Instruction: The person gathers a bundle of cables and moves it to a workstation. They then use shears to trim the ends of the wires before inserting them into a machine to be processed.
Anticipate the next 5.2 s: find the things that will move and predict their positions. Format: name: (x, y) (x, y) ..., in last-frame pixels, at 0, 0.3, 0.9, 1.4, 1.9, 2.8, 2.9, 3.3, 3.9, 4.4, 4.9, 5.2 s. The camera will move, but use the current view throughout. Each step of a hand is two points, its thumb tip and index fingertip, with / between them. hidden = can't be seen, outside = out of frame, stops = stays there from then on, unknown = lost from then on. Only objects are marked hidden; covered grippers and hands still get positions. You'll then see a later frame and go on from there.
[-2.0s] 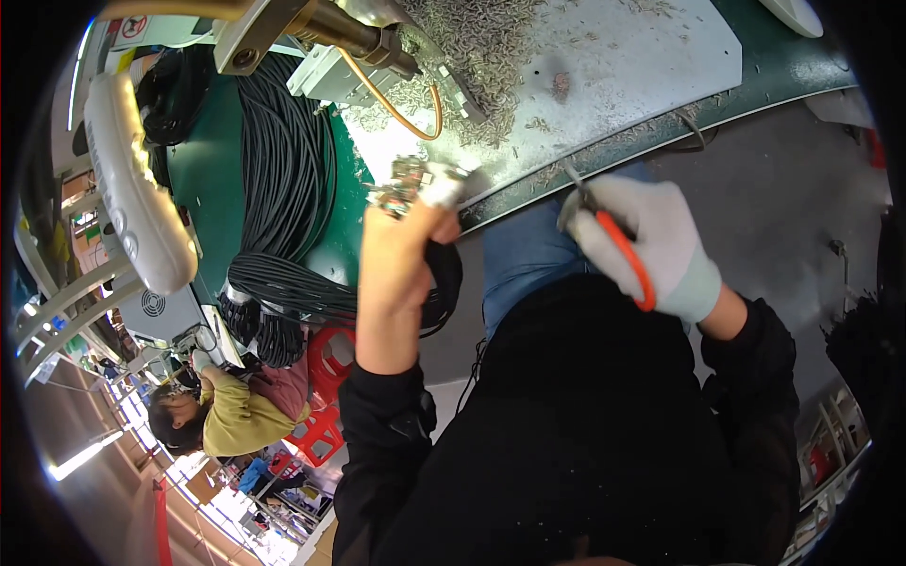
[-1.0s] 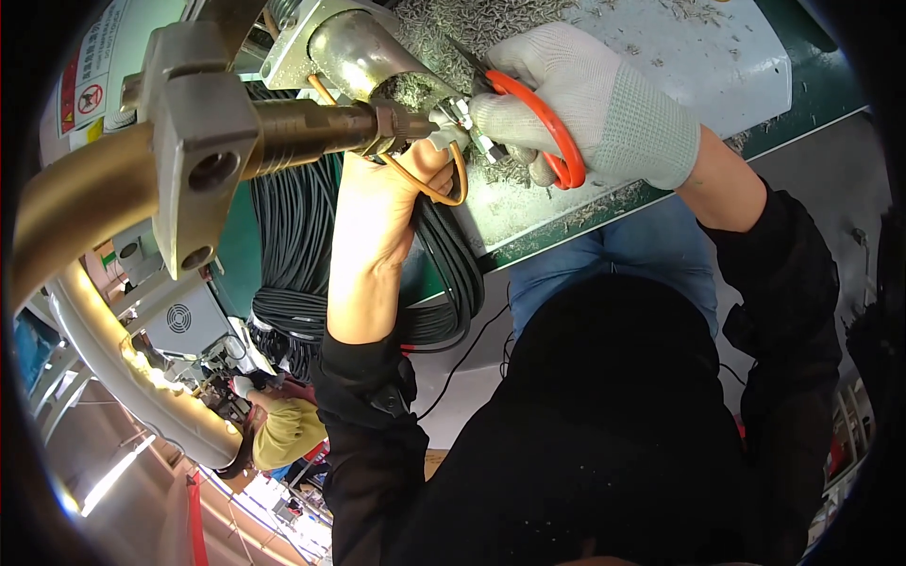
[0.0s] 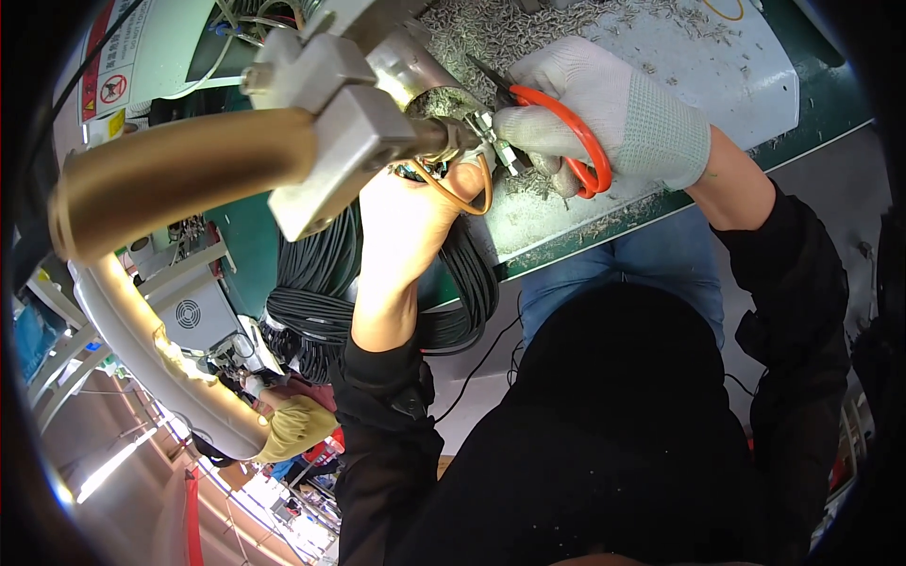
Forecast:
orange-handled shears: (541, 100) (542, 100) (663, 329) (674, 360) (684, 314) (658, 346) (677, 331) (685, 314) (639, 340) (649, 380) (635, 370) (613, 355)
bundle of black cables with metal connectors: (326, 317) (325, 321) (346, 349) (357, 378) (342, 368) (336, 384) (339, 388) (349, 395) (318, 377) (306, 382) (332, 395) (335, 380)
left hand: (491, 160)/(465, 147) (465, 149)/(460, 145) (541, 296)/(521, 288) (563, 343)/(550, 323) (566, 305)/(551, 305) (598, 356)/(579, 268) (594, 359)/(575, 277) (583, 359)/(576, 300) (575, 300)/(554, 285) (571, 308)/(550, 290) (569, 337)/(545, 325) (565, 320)/(539, 306)
right hand: (499, 150)/(526, 152) (500, 133)/(536, 150) (639, 369)/(646, 375) (647, 401)/(655, 405) (651, 336)/(650, 315) (620, 352)/(617, 332) (626, 346)/(624, 323) (644, 342)/(643, 346) (621, 311)/(641, 289) (607, 391)/(624, 384) (600, 377)/(597, 369) (619, 315)/(617, 300)

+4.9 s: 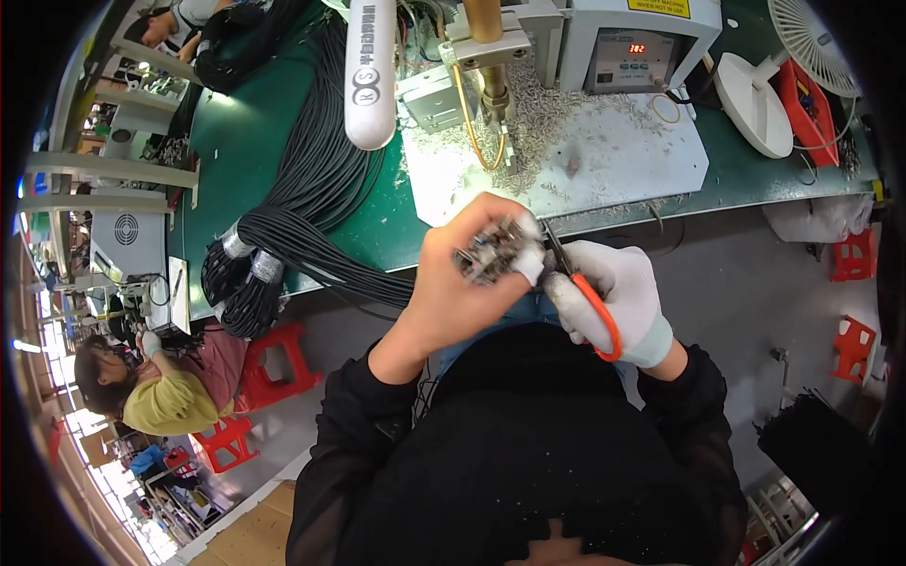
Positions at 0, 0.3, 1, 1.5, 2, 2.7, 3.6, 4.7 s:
orange-handled shears: (580, 283) (563, 271) (584, 255) (539, 134) (532, 130) (532, 129) (587, 224) (561, 273)
bundle of black cables with metal connectors: (314, 258) (320, 250) (309, 252) (325, 217) (336, 202) (329, 203) (348, 231) (319, 227)
left hand: (534, 248)/(522, 226) (529, 245)/(513, 229) (464, 215)/(464, 211) (470, 157)/(468, 158) (489, 144)/(471, 156) (493, 159)/(473, 144) (538, 265)/(528, 236) (523, 240)/(505, 227)
right hand: (554, 284)/(548, 288) (569, 238)/(570, 224) (561, 246)/(555, 250) (516, 135)/(533, 161) (508, 132)/(527, 150) (508, 136)/(524, 153) (565, 222)/(563, 231) (566, 257)/(569, 228)

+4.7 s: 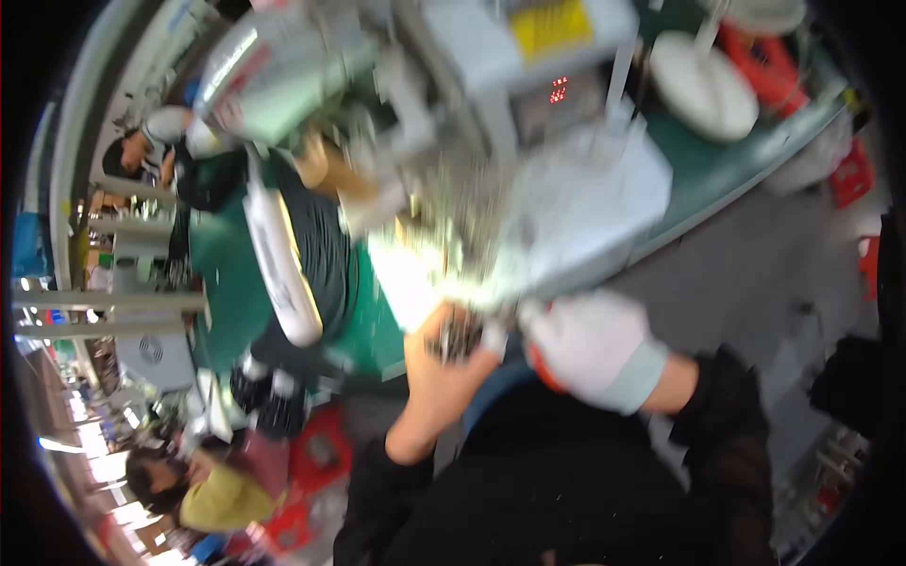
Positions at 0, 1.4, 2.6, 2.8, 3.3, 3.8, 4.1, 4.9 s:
orange-handled shears: (538, 357) (547, 358) (552, 345) (551, 346) (546, 346) (537, 344) (549, 334) (546, 258)
bundle of black cables with metal connectors: (317, 368) (306, 380) (304, 380) (304, 380) (308, 381) (320, 392) (312, 380) (304, 366)
left hand: (495, 337)/(475, 332) (507, 329)/(495, 318) (519, 339)/(508, 315) (517, 334)/(501, 310) (504, 317)/(483, 318) (502, 327)/(488, 323) (496, 325)/(488, 321) (431, 277)/(430, 272)
right hand: (541, 339)/(536, 314) (524, 358)/(526, 345) (529, 351)/(528, 339) (530, 346)/(529, 338) (532, 332)/(530, 311) (534, 330)/(529, 310) (524, 359)/(516, 351) (522, 262)/(525, 278)

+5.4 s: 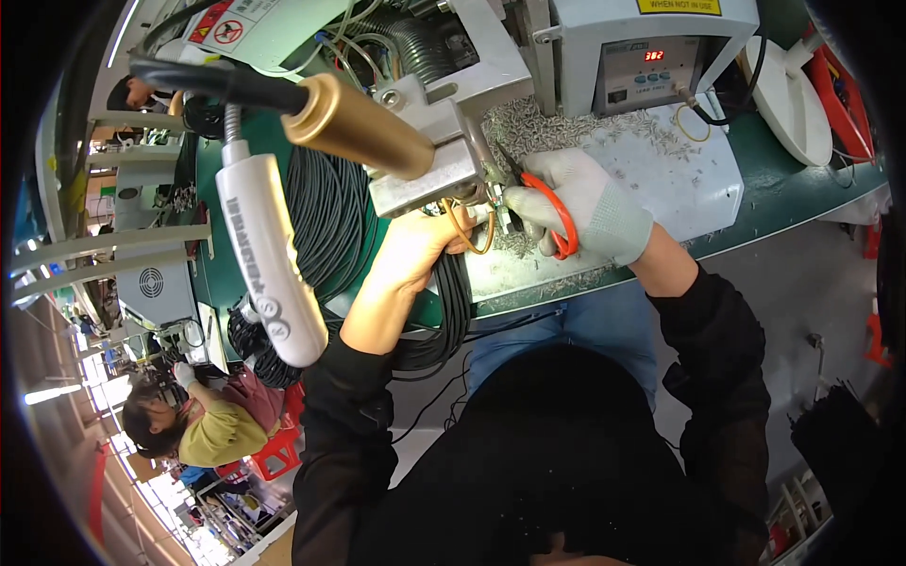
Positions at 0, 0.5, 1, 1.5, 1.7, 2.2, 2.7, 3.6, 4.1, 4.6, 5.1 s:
orange-handled shears: (539, 188) (536, 183) (534, 184) (533, 210) (607, 266) (591, 333) (602, 327) (590, 340) (645, 355) hidden (825, 271)
bundle of black cables with metal connectors: (425, 351) (332, 321) (335, 321) (311, 325) (304, 336) (307, 344) (300, 353) (312, 349) (317, 367) (302, 347) (304, 353)
left hand: (473, 212)/(472, 208) (492, 219)/(469, 199) (491, 220)/(474, 205) (468, 227)/(464, 234) (429, 247)/(435, 255) (536, 349)/(534, 324) (530, 358)/(551, 325) (538, 347)/(522, 333) (503, 320)/(478, 326) (523, 325)/(502, 325) (527, 325)/(511, 327)
right hand: (506, 194)/(524, 210) (501, 196)/(524, 211) (504, 204)/(525, 211) (504, 206)/(526, 212) (581, 269)/(586, 275) (558, 330)/(564, 338) (581, 331)/(567, 338) (558, 334)/(563, 327) (630, 338)/(651, 303) unknown

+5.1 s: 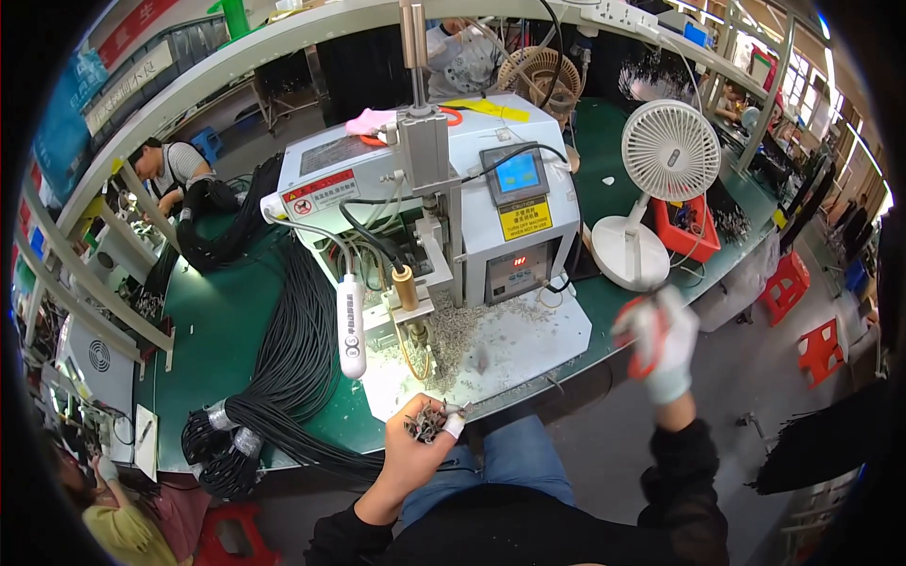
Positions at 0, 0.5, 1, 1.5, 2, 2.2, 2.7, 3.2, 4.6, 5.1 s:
orange-handled shears: (640, 323) (487, 425) (485, 423) (484, 428) (490, 425) (485, 425) (484, 427) (482, 430) hidden outside
bundle of black cables with metal connectors: (289, 436) (294, 420) (301, 421) (287, 431) (287, 426) (289, 429) (291, 432) (292, 430) (257, 425) (266, 417)
left hand: (456, 421)/(445, 422) (445, 400)/(432, 404) (451, 401)/(438, 394) (455, 412)/(445, 397) (464, 418)/(456, 397) (459, 417)/(450, 396) (459, 418)/(451, 401) (450, 411)/(437, 407) (398, 502)/(394, 493) (400, 494)/(399, 485)
right hand: (643, 306)/(635, 291) (479, 414)/(472, 385) (468, 421)/(467, 407) (467, 427)/(480, 429) (470, 427)/(479, 434) (469, 426)/(481, 433) (469, 428)/(479, 436) (468, 428)/(476, 424) unknown

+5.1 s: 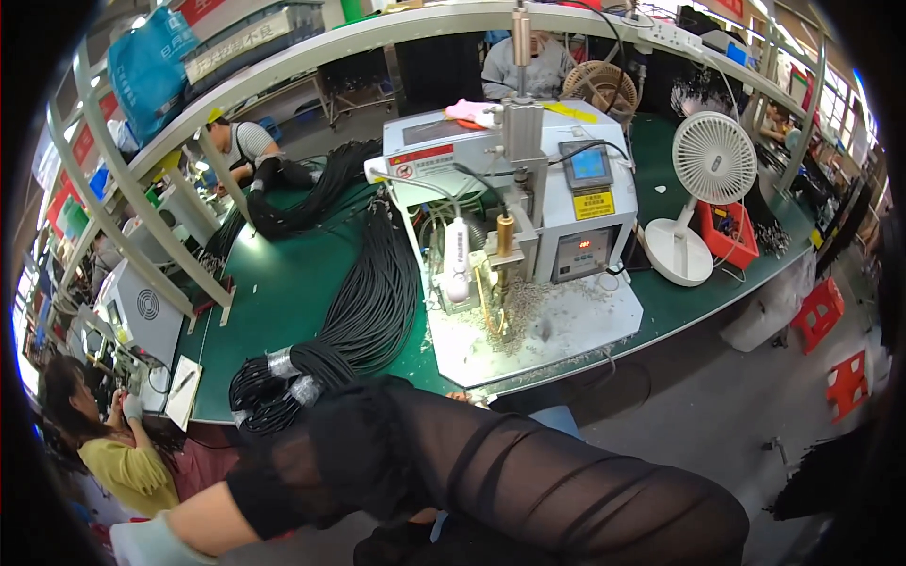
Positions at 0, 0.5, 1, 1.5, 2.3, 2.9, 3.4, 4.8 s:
orange-handled shears: outside (567, 414) (560, 379) (542, 391) (522, 321) (519, 317) (518, 316) (551, 381)
bundle of black cables with metal connectors: (331, 368) (350, 391) (388, 365) (375, 369) (390, 363) (390, 348) (382, 354) (417, 358)
left hand: (449, 453)/(449, 445) (500, 394)/(494, 396) (529, 363)/(519, 357) (515, 375)/(506, 372) (480, 336)/(476, 339) (493, 334)/(480, 334) (486, 335)/(477, 334) (532, 363)/(524, 351)

